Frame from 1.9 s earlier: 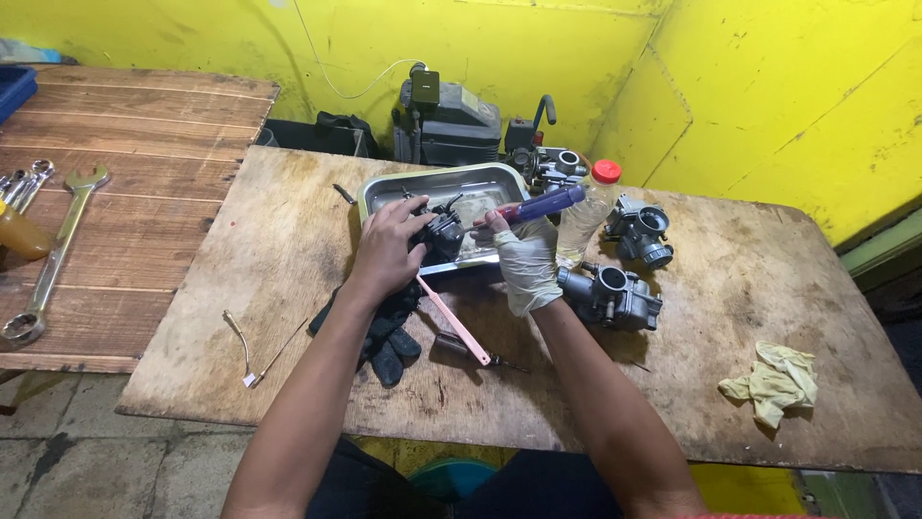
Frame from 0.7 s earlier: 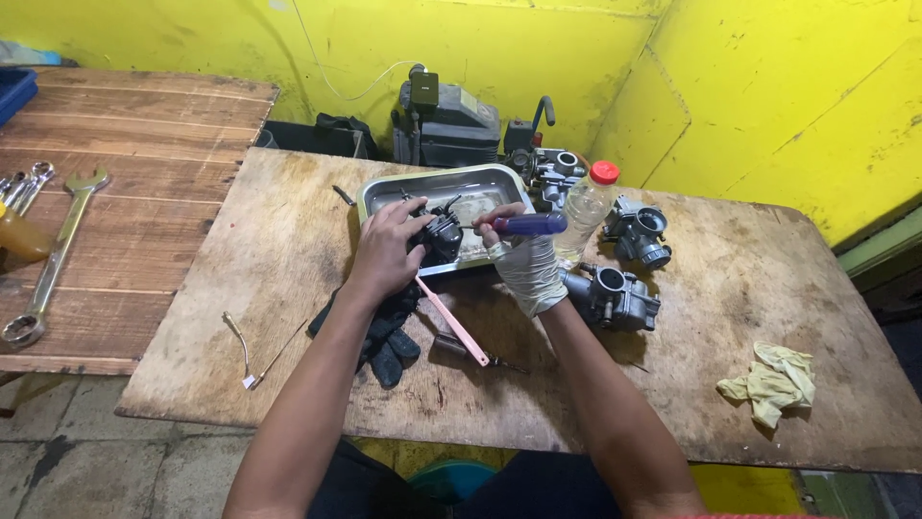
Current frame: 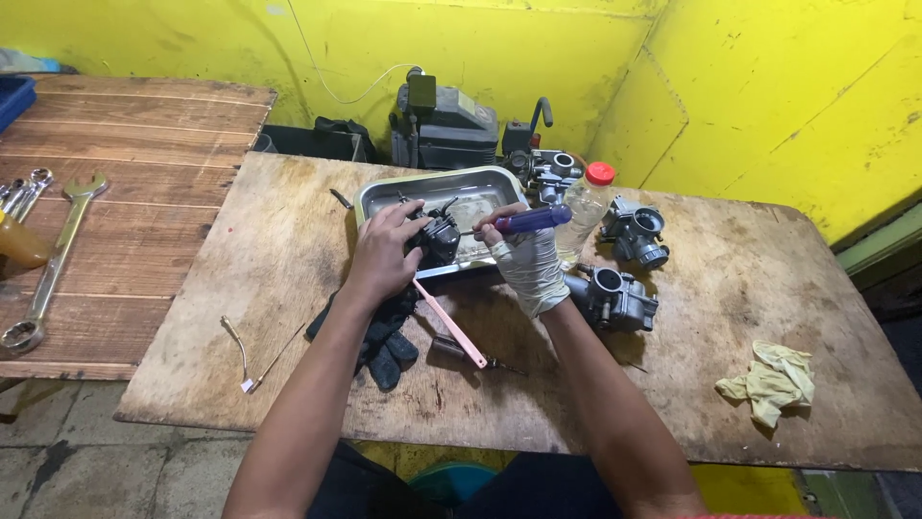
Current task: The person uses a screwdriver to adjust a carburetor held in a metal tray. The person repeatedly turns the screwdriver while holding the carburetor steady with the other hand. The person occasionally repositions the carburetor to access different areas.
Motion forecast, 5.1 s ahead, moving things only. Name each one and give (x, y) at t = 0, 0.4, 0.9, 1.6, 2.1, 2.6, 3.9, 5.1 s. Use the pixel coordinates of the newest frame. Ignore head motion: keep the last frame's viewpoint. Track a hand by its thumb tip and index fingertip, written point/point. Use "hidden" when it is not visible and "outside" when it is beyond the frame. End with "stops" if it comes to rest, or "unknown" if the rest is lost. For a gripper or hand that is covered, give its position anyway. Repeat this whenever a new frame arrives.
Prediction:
blue and red handled screwdriver: (516, 223) (512, 226) (511, 227) (515, 217) (522, 211) (513, 202) (499, 198) (501, 198)
right hand: (476, 222)/(479, 219) (472, 225)/(475, 219) (469, 229)/(474, 226) (463, 219)/(475, 217) (474, 207)/(485, 209) (469, 199)/(473, 205) (451, 191)/(460, 207) (464, 194)/(472, 209)

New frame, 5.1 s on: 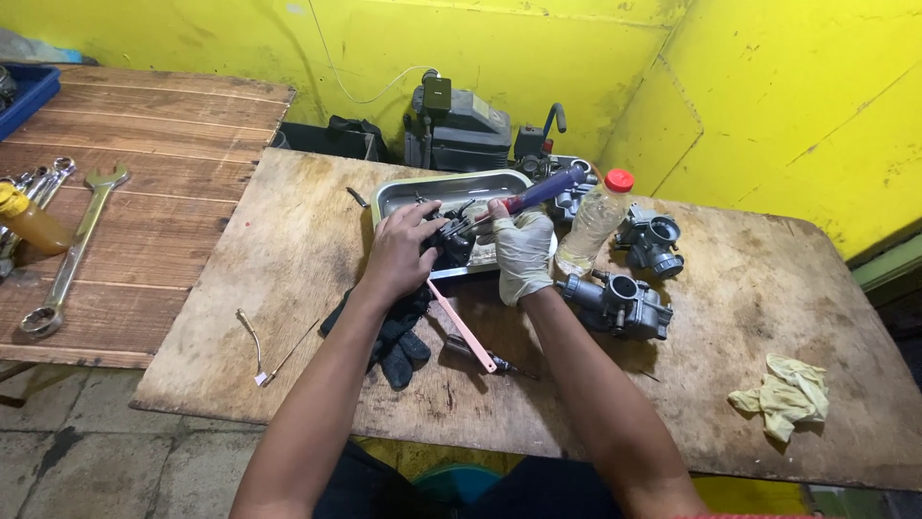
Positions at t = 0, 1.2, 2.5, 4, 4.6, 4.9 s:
right hand: (482, 196)/(489, 211) (482, 196)/(489, 205) (501, 199)/(500, 209) (506, 201)/(505, 205) (506, 214)/(513, 213) (491, 218)/(504, 215)

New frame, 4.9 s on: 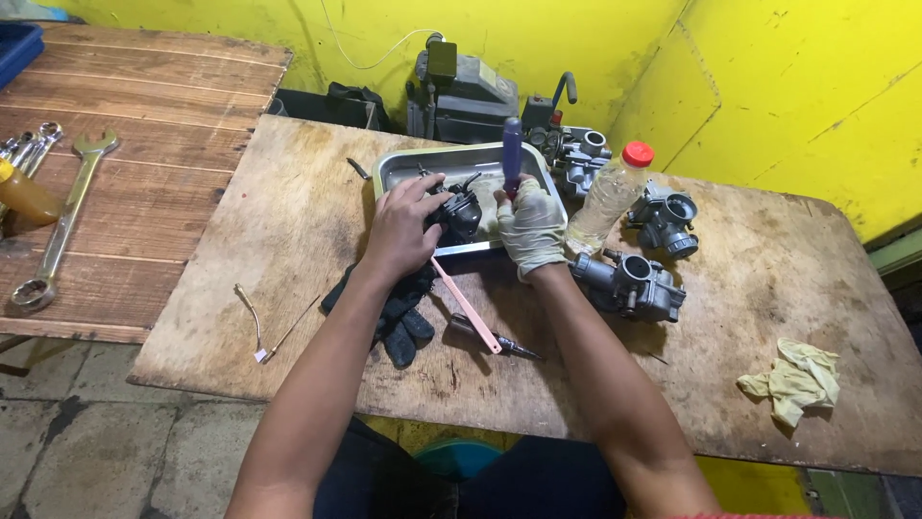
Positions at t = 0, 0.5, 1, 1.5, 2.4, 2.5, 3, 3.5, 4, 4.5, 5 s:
blue and red handled screwdriver: (511, 173) (481, 191) (489, 203) stops
pink toothbrush: (464, 303) (464, 303) (464, 303) (462, 263) (501, 223) (501, 225) (489, 227) (493, 231) (509, 220) (498, 229) (482, 223)
black carburetor: (454, 213) (453, 215) (450, 212) (439, 205) stops
left hand: (438, 228)/(452, 196) (437, 229)/(450, 197) (434, 226)/(447, 193) (427, 221)/(434, 189) (426, 219)/(430, 189) (429, 219)/(431, 191) stops
right hand: (497, 191)/(512, 188) (487, 207)/(490, 195) (470, 230)/(475, 231) (473, 276)/(473, 267) (508, 237)/(511, 234) (506, 240)/(510, 235) (501, 252)/(495, 225) (494, 263)/(481, 225) (518, 250)/(506, 222) (516, 245)/(499, 228) (503, 200)/(505, 195)

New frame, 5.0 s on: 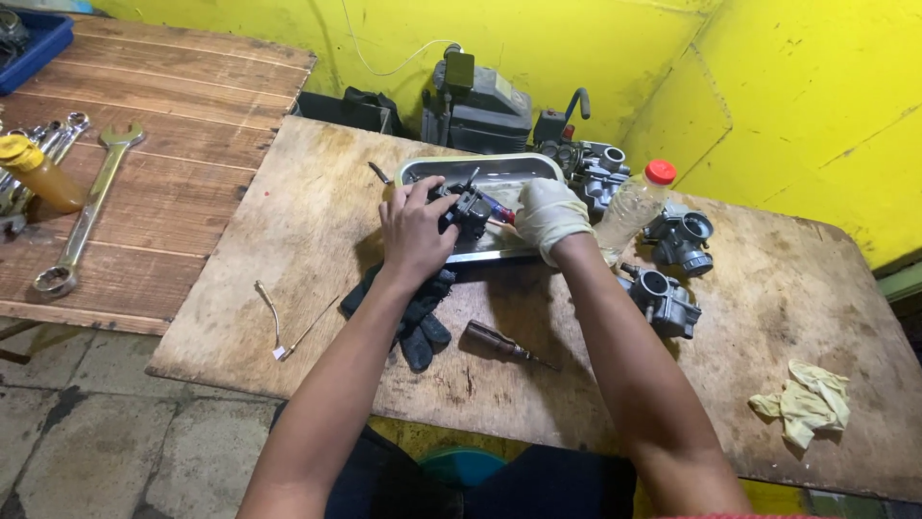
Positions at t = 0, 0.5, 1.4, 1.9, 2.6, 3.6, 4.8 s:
blue and red handled screwdriver: (504, 213) (504, 213) (542, 177) (540, 185) (547, 186) (538, 170) (537, 166)
right hand: (520, 211)/(522, 206) (521, 218)/(524, 214) (515, 193)/(516, 189) (494, 192)/(499, 183) (503, 191)/(514, 186) (498, 184)/(507, 175) (500, 184)/(511, 169)

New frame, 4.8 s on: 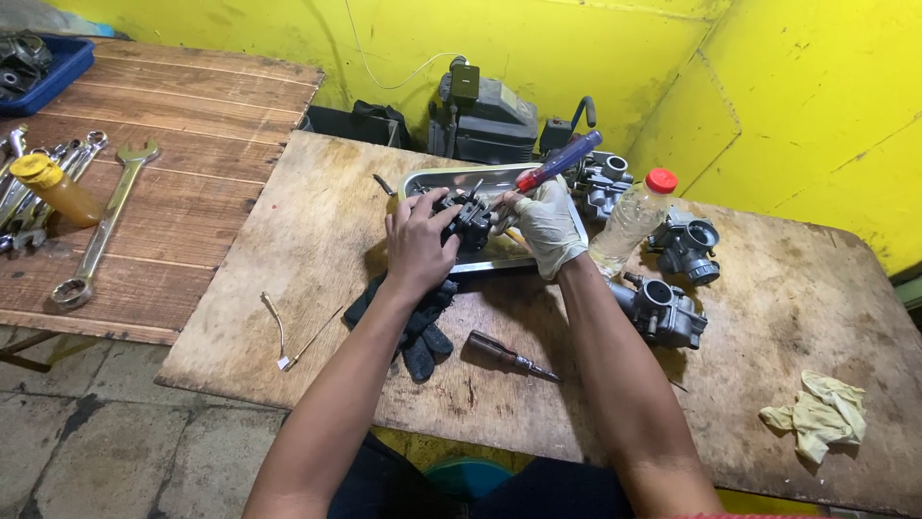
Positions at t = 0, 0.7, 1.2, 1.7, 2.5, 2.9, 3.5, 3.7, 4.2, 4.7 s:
blue and red handled screwdriver: (539, 176) (537, 178) (530, 183) (534, 184) (542, 181) (535, 184) (543, 183) (540, 182) (543, 183) (558, 173)
right hand: (502, 194)/(513, 179) (497, 193)/(507, 184) (499, 197)/(507, 187) (497, 199)/(506, 189) (502, 197)/(511, 186) (495, 201)/(506, 190) (504, 197)/(513, 187) (504, 197)/(513, 187) (503, 199)/(515, 190) (517, 182)/(529, 172)

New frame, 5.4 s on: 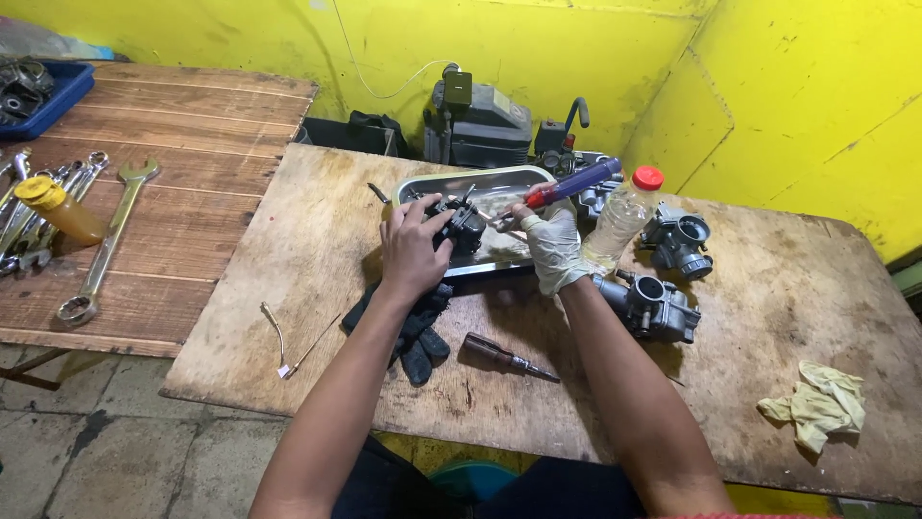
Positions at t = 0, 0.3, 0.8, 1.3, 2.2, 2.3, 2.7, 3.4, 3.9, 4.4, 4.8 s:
blue and red handled screwdriver: (552, 195) (551, 201) (549, 202) (552, 204) (550, 206) (551, 204) (551, 199) (550, 198) (550, 197) (551, 197) (544, 216)
right hand: (503, 206)/(514, 195) (504, 210)/(518, 202) (500, 211)/(512, 201) (495, 214)/(508, 204) (495, 217)/(511, 207) (494, 214)/(510, 205) (495, 208)/(505, 201) (499, 206)/(507, 204) (497, 207)/(504, 202) (495, 205)/(507, 200) (487, 219)/(505, 215)

